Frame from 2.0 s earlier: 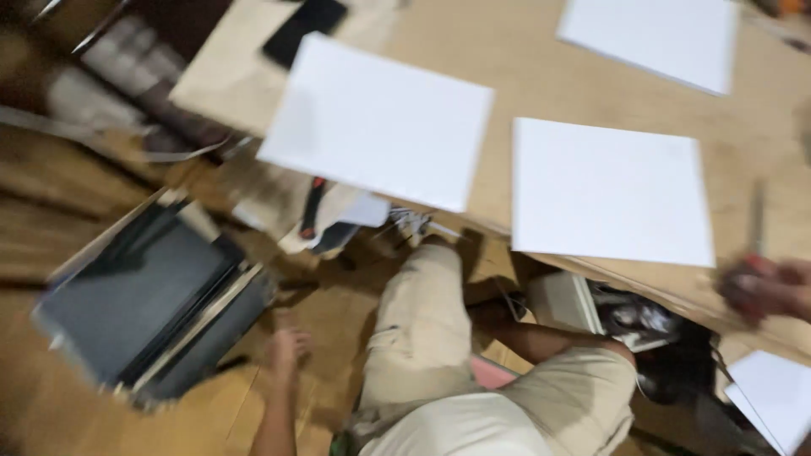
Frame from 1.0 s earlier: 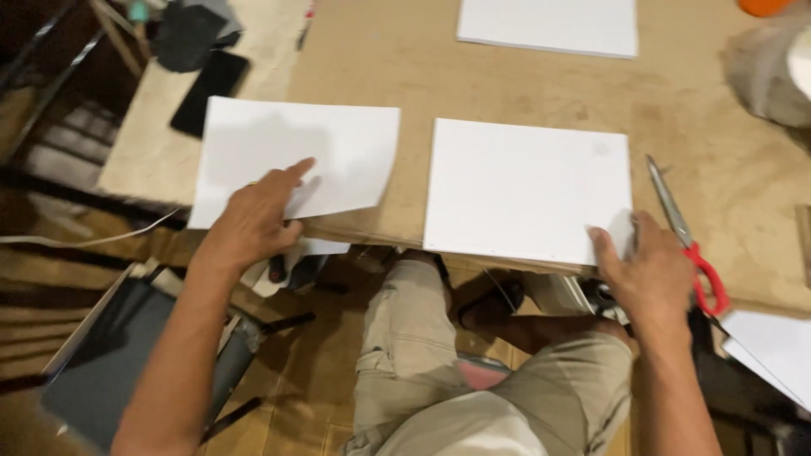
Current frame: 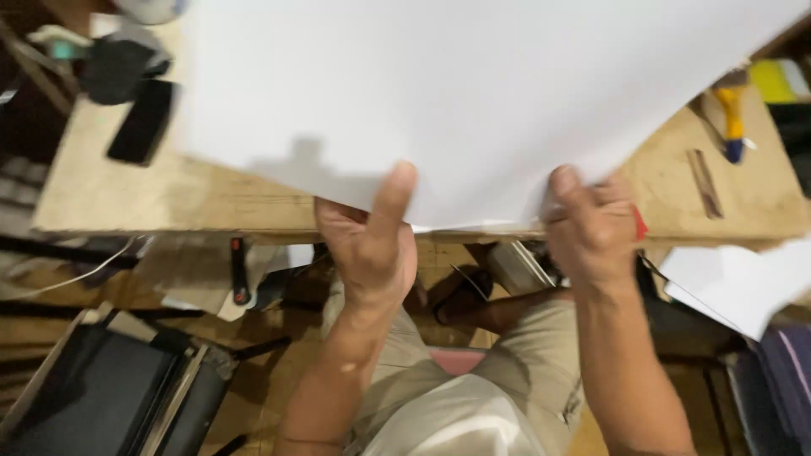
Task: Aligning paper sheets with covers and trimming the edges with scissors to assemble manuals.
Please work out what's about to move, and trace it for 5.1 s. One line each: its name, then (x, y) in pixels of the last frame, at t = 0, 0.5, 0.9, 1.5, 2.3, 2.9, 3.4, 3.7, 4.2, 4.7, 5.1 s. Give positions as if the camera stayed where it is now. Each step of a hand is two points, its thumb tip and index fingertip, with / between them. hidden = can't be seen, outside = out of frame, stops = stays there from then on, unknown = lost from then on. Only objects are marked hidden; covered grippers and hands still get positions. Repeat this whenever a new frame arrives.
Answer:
white cover sheet: (469, 101) (582, 123) (490, 139) (485, 148) (464, 160) stops
left hand: (405, 172)/(376, 161) (399, 227)/(396, 215) (385, 235)/(361, 191) (384, 229)/(376, 211) (388, 229)/(375, 214) (391, 230)/(379, 214) (422, 237)/(418, 218) (494, 233)/(504, 229) (390, 229)/(395, 226) (394, 229)/(395, 223) (391, 213)/(390, 188)
right hand: (565, 177)/(564, 144) (644, 173)/(644, 145) (551, 172)/(551, 168) (540, 171)/(541, 163) (554, 186)/(563, 164) (548, 209)/(549, 193) (541, 236)/(529, 224) (544, 230)/(530, 221) (538, 233)/(529, 224) (515, 233)/(512, 225) (702, 192)/(732, 180)

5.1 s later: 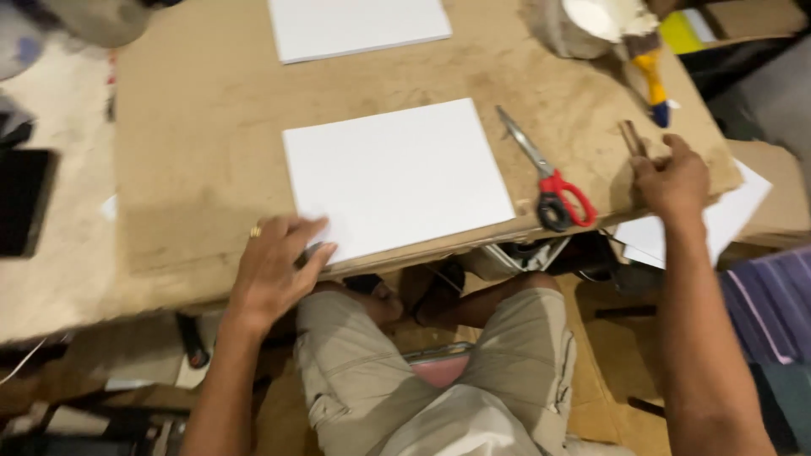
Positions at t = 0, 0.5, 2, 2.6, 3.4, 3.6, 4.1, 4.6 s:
red-handled scissors: (549, 175) (549, 175) (549, 175) (549, 175) (564, 191) (573, 209) (561, 273) (539, 363)
white cover sheet: (395, 179) (395, 179) (395, 179) (395, 179) (396, 178) (393, 173) (380, 132) (388, 238)
white manual page stack: (395, 181) (395, 181) (395, 181) (395, 181) (397, 181) (394, 176) (380, 133) (388, 238)
flat brown folding stick: (636, 147) (401, 250) (349, 258) (485, 213) (631, 164) stops
left hand: (329, 248)/(322, 220) (320, 269)/(307, 201) (312, 281)/(304, 201) (313, 277)/(298, 197) (355, 236)/(391, 210) (369, 209)/(381, 207) (324, 169)/(308, 179) (452, 291)/(446, 281)
right hand: (636, 157)/(661, 140) (400, 295)/(400, 236) (347, 303)/(339, 249) (549, 234)/(555, 196) (563, 232)/(575, 226) (561, 254)/(572, 248) (551, 307)/(550, 295) (516, 393)/(520, 400)

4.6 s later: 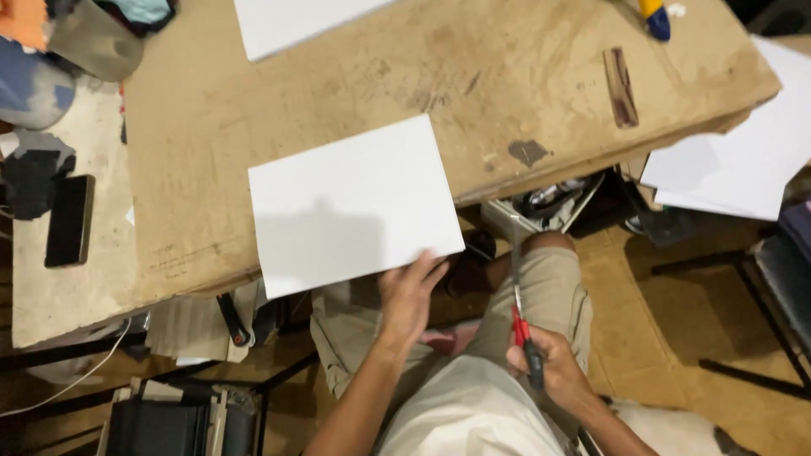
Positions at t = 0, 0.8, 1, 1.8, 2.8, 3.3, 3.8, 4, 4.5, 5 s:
red-handled scissors: (520, 317) (488, 314) (487, 313) (486, 313) (489, 317) (487, 315) (489, 309) (488, 309) (490, 313) (493, 317)
white cover sheet: (355, 206) (372, 212) (373, 211) (372, 213) (371, 214) (374, 220) (378, 244) stops
white manual page stack: (355, 206) (372, 212) (373, 211) (372, 213) (371, 214) (374, 219) (378, 244) stops
left hand: (425, 251)/(421, 243) (465, 256)/(460, 252) (465, 258)/(459, 254) (466, 259)/(459, 254) (466, 260)/(459, 257) (414, 260)/(415, 266) (417, 284)/(418, 288) (418, 284)/(414, 285) (418, 286)/(414, 287) (420, 289)/(424, 296)
right hand: (507, 349)/(515, 356) (489, 347)/(487, 364) (487, 347)/(485, 363) (472, 346)/(491, 358) (473, 347)/(501, 365) (474, 350)/(490, 361) (477, 345)/(488, 358) (473, 344)/(483, 354) (471, 347)/(500, 360) (485, 363)/(495, 376)

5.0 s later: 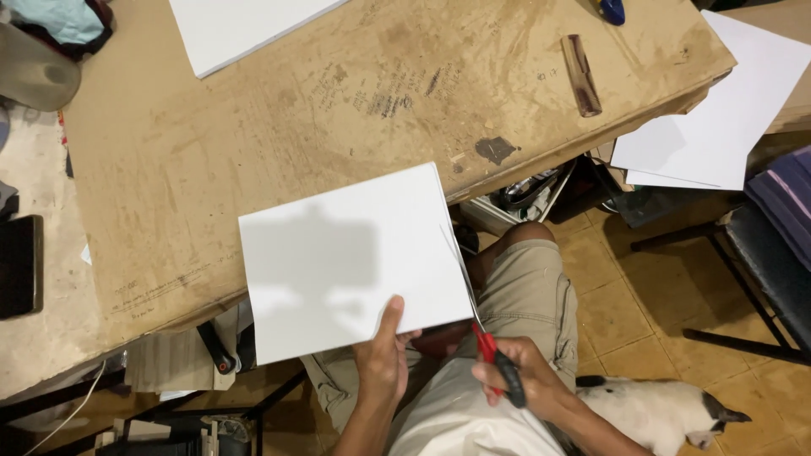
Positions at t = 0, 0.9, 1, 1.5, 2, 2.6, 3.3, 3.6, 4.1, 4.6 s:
red-handled scissors: (478, 323) (480, 315) (478, 315) (503, 298) (484, 315) (463, 323) (463, 325) (463, 325) (465, 318) (469, 329)
white cover sheet: (354, 263) (367, 300) (367, 302) (355, 255) (318, 199) (343, 206) (350, 212) (349, 212) (364, 235) (366, 245)
white manual page stack: (354, 263) (367, 300) (367, 302) (355, 255) (318, 199) (343, 206) (350, 212) (349, 212) (364, 235) (366, 245)
left hand: (400, 302)/(406, 307) (410, 342)/(396, 324) (408, 344)/(389, 322) (351, 303)/(338, 287) (383, 275)/(378, 271) (419, 271)/(400, 255) (424, 278)/(417, 279) (423, 278)/(422, 285) (399, 309)/(399, 345) (400, 318)/(385, 307)
right hand: (474, 370)/(485, 382) (459, 345)/(465, 354) (458, 342)/(463, 352) (481, 324)/(498, 340) (475, 354)/(491, 364) (472, 361)/(471, 372) (457, 365)/(481, 377) (455, 365)/(485, 377) (455, 353)/(470, 368) (454, 361)/(480, 371)

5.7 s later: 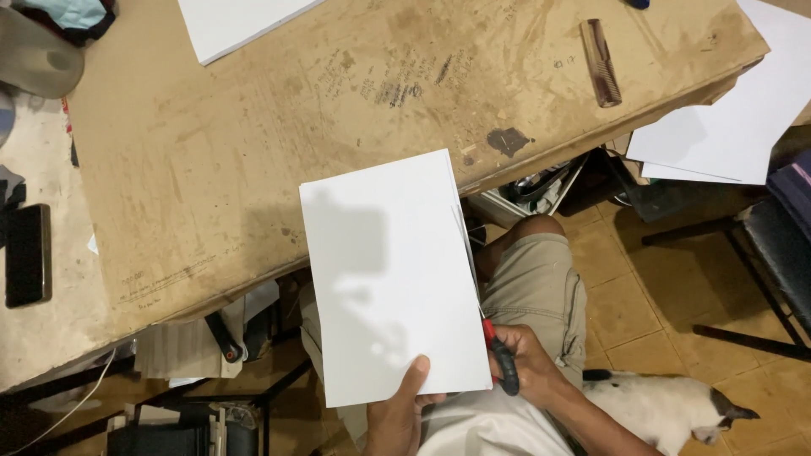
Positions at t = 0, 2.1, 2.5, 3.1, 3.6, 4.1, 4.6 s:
red-handled scissors: (485, 323) (482, 310) (491, 300) (490, 325) (470, 316) stops
white cover sheet: (394, 279) hidden (368, 299) (326, 226) (330, 232) stops
white manual page stack: (394, 279) hidden (368, 299) (326, 226) (330, 232) stops
right hand: (477, 357)/(489, 369) (462, 339)/(471, 347) (473, 326)/(478, 343) (486, 360)/(495, 373) (471, 354)/(479, 366) (462, 359)/(478, 365) (460, 358)/(490, 370)

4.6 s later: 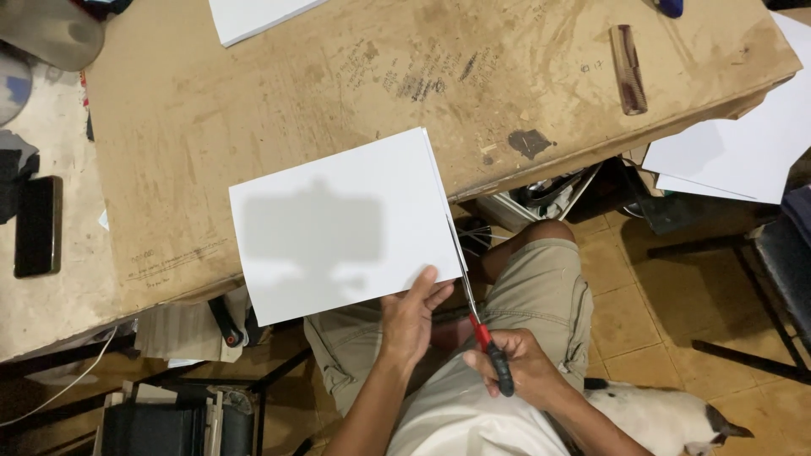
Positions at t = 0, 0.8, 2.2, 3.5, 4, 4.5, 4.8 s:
red-handled scissors: (476, 322) (486, 324) (492, 320) (597, 129) (549, 81) (546, 84) (543, 86)
white cover sheet: (345, 225) (364, 258) (375, 289) (286, 230) (327, 249) outside outside
white manual page stack: (345, 225) (364, 258) (375, 289) (286, 230) (327, 249) outside outside
left hand: (430, 273)/(434, 275) (413, 305)/(390, 288) (421, 338)/(396, 314) (208, 245)/(212, 226) (275, 277)/(291, 250) outside outside
right hand: (464, 357)/(493, 371) (476, 357)/(494, 366) (473, 350)/(482, 359) (572, 171)/(601, 169) (566, 111)/(574, 105) (554, 118)/(565, 108) (550, 124)/(564, 115)

